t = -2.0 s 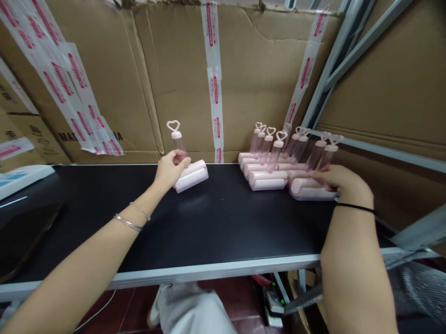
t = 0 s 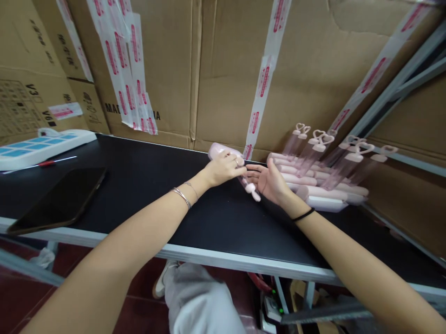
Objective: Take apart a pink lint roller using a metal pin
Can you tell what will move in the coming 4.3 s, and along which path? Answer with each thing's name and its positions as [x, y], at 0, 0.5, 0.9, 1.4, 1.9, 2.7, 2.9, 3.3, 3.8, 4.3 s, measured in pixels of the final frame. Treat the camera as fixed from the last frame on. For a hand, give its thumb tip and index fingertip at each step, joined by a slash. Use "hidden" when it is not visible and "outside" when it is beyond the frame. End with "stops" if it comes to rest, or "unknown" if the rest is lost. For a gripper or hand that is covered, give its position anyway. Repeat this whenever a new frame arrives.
pink lint roller frame with heart handle: [235, 163] [257, 165] [289, 146] [257, 164] [254, 170] [257, 170] [255, 174] [254, 179] [250, 182] [238, 183]
translucent purple roller cover: [222, 150] [260, 152] [300, 128] [248, 165] [215, 164] [203, 167] stops
white adhesive paper roll: [222, 152] [258, 154] [297, 130] [244, 165] [240, 170] [242, 169] [241, 174] [241, 178] [218, 152] [221, 154]
left hand: [239, 169]/[240, 170] [257, 187]/[256, 183] [262, 179]/[274, 179] [254, 179]/[243, 143] [215, 172]/[209, 152] [248, 177]/[249, 164] [242, 180]/[245, 171] [240, 184]/[247, 177] [236, 148]/[226, 139] [229, 135]/[230, 145]
right hand: [264, 158]/[247, 171] [257, 168]/[255, 169] [284, 151]/[274, 150] [262, 174]/[263, 172] [264, 173]/[263, 172] [259, 177]/[250, 164] [262, 180]/[254, 176] [263, 184]/[257, 186] [267, 175]/[260, 173] [246, 198]/[240, 184]

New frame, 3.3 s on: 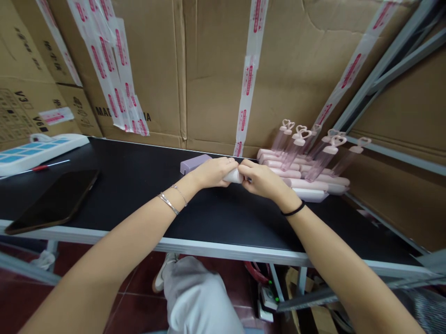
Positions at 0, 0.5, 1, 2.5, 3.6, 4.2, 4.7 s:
pink lint roller frame with heart handle: [240, 174] [237, 177] [226, 179] stops
white adhesive paper roll: [231, 174] [207, 150] [208, 152] [202, 150] [203, 150] [197, 147] [230, 153]
metal pin tool with clear handle: [243, 183] [243, 183] [240, 187] [235, 169] [236, 170] [239, 168] [256, 156]
left hand: [228, 180]/[234, 173] [220, 145]/[211, 137] [213, 133]/[215, 143] [201, 133]/[201, 139] [206, 134]/[201, 138] [190, 129]/[195, 137] [229, 151]/[222, 146]
right hand: [248, 178]/[242, 180] [252, 170]/[245, 168] [233, 192]/[228, 180] [245, 172]/[243, 172] [244, 174]/[242, 175] [246, 172]/[243, 172] [261, 161]/[255, 152]

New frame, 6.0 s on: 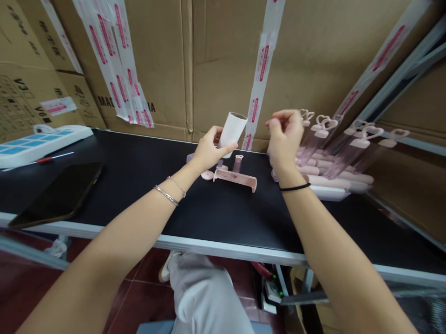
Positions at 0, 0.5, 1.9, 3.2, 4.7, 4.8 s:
pink lint roller frame with heart handle: [236, 177] [236, 177] hidden [225, 153] stops
translucent purple roller cover: [191, 159] hidden [187, 154] [135, 141] stops
white adhesive paper roll: [231, 133] [214, 125] [218, 154] [156, 142] stops
metal pin tool with clear handle: [233, 143] [219, 160] hidden [242, 157] [236, 159] [239, 160]
left hand: [236, 146]/[227, 135] [225, 133]/[215, 130] [227, 174]/[231, 169] [236, 146]/[233, 146] [231, 163]/[226, 168] [231, 162]/[225, 169]
right hand: [269, 125]/[267, 114] [226, 157]/[219, 158] unknown

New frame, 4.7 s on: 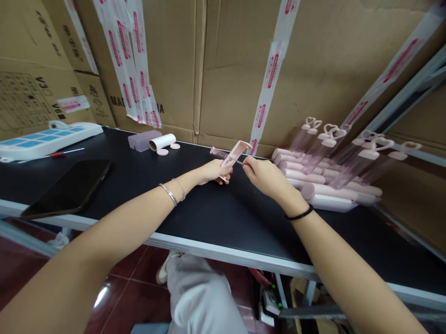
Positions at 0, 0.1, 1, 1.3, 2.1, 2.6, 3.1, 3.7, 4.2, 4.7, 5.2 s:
right hand: [246, 166]/[244, 170] [249, 167]/[249, 171] [251, 168]/[250, 174] [251, 169]/[250, 174] [243, 171]/[242, 172] [249, 166]/[248, 169] [248, 167]/[252, 173] [246, 168]/[251, 174] [248, 168]/[252, 173] [249, 168]/[252, 174] [247, 169]/[249, 176]

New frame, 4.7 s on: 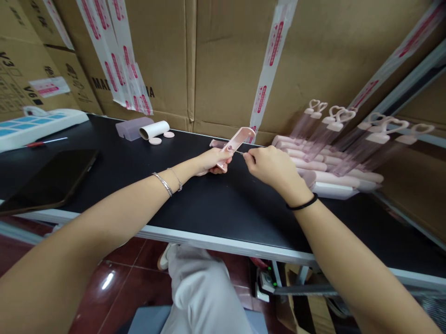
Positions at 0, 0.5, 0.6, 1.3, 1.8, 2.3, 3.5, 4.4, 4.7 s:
metal pin tool with clear handle: [243, 154] [241, 155] [240, 155] [237, 156] [235, 157] [234, 156] [236, 155] stops
left hand: [234, 152]/[228, 162] [232, 153]/[227, 161] [232, 153]/[226, 161] [230, 152]/[222, 157] [228, 153]/[220, 159] [228, 152]/[221, 159] [229, 162]/[224, 159] stops
right hand: [247, 155]/[250, 163] [245, 156]/[247, 164] [244, 157]/[246, 165] [239, 157]/[241, 166] [237, 158]/[238, 168] [236, 158]/[237, 167] [238, 154]/[238, 164] [243, 156]/[243, 163] [242, 158]/[244, 162]

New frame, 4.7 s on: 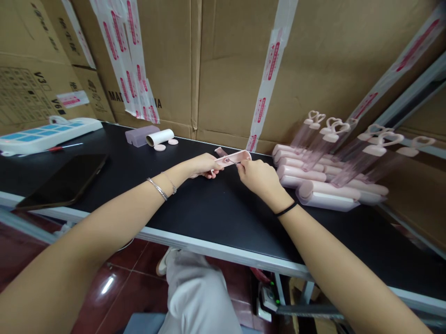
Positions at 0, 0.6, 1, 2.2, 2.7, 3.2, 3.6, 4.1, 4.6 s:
left hand: [228, 167]/[221, 172] [231, 159]/[222, 171] [228, 161]/[221, 171] [225, 168]/[220, 176] [228, 166]/[221, 175] [219, 174]/[222, 174] [225, 168]/[220, 175] [219, 172]/[219, 176] [218, 173]/[220, 173]
right hand: [240, 166]/[243, 170] [238, 169]/[240, 172] [236, 170]/[239, 175] [233, 170]/[235, 176] stops

